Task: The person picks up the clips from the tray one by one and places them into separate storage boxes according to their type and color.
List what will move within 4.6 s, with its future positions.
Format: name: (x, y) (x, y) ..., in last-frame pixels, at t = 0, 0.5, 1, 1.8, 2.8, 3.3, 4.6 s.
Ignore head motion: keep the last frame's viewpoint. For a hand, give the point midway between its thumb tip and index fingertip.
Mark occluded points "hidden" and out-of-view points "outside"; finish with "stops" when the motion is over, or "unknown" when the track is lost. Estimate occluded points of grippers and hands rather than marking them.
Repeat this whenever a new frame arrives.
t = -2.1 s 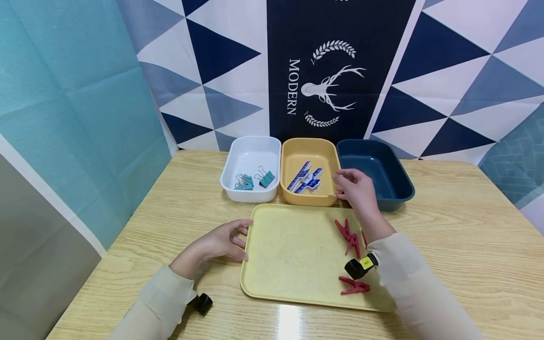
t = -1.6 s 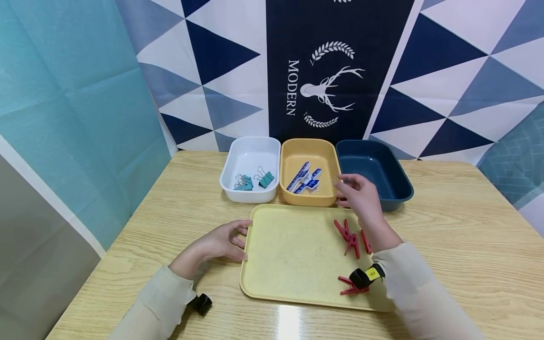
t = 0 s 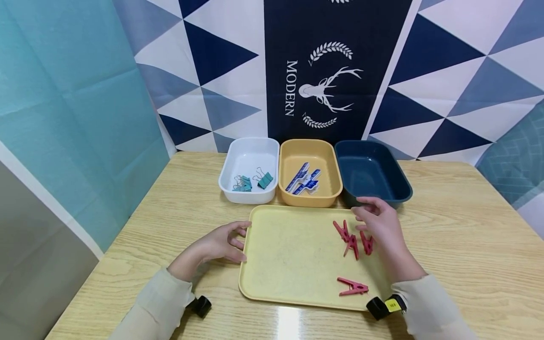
red clothespin: (366, 244) (366, 244) (366, 244) (360, 248) (353, 248) (355, 236) (364, 207)
right hand: (364, 203) (371, 210) (377, 215) (365, 234) (357, 250) (361, 234) (371, 206)

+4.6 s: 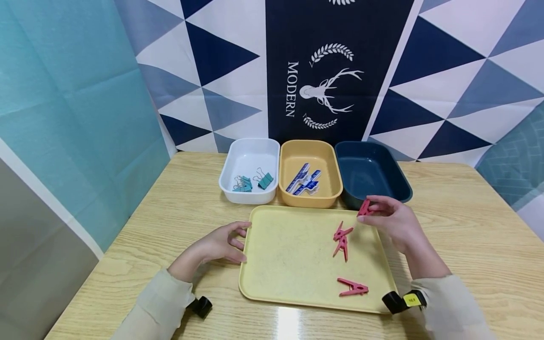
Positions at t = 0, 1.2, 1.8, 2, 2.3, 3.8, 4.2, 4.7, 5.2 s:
red clothespin: (365, 208) (368, 187) (371, 183) (372, 181) (370, 179) (351, 181) stops
right hand: (371, 207) (374, 186) (377, 180) (379, 179) (377, 177) (377, 174) (376, 179) (372, 187) (365, 201)

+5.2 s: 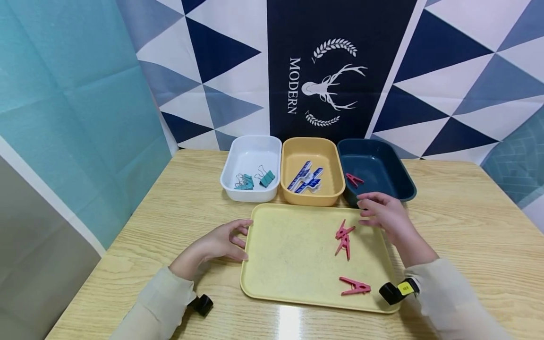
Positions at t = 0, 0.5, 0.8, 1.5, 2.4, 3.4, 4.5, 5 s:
red clothespin: (343, 231) (343, 231) (343, 231) (339, 228) (346, 215) (360, 196) (376, 182) (376, 180)
right hand: (367, 199) (359, 217) (355, 224) (353, 229) (360, 218) (374, 198) (386, 184) (388, 182)

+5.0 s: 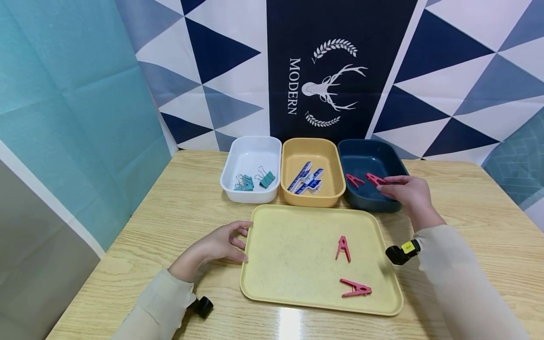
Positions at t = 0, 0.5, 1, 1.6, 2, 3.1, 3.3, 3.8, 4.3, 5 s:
red clothespin: (377, 180) (371, 191) stops
red clothespin: (343, 247) (343, 247) (343, 247) (343, 247) (343, 247) (343, 247) (342, 246) (340, 246) (343, 243) (352, 225)
right hand: (389, 183) (393, 174) (398, 174) (394, 178) (383, 186) (350, 240) (348, 248) (349, 250) (351, 239) (361, 223)

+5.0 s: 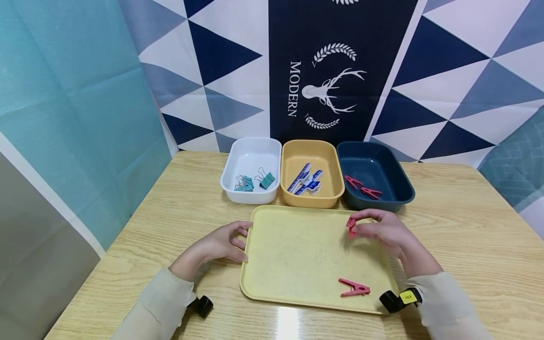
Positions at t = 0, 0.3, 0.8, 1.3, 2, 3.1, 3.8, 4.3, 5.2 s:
red clothespin: (351, 226) (355, 220) (363, 208) (370, 199) (372, 195) (360, 191) stops
right hand: (360, 224) (365, 218) (373, 205) (382, 196) (388, 189) (394, 181) (394, 187) (389, 195) (374, 216)

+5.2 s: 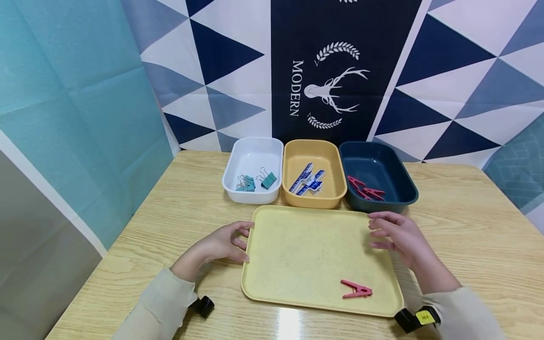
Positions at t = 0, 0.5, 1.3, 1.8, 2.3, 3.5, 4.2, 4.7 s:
red clothespin: (358, 290) (358, 290) (358, 290) (358, 290) (353, 290) (352, 264) (360, 246) (367, 235)
right hand: (377, 217) (370, 230) (369, 254) (367, 273) (357, 289) (359, 266) (368, 246) (374, 235)

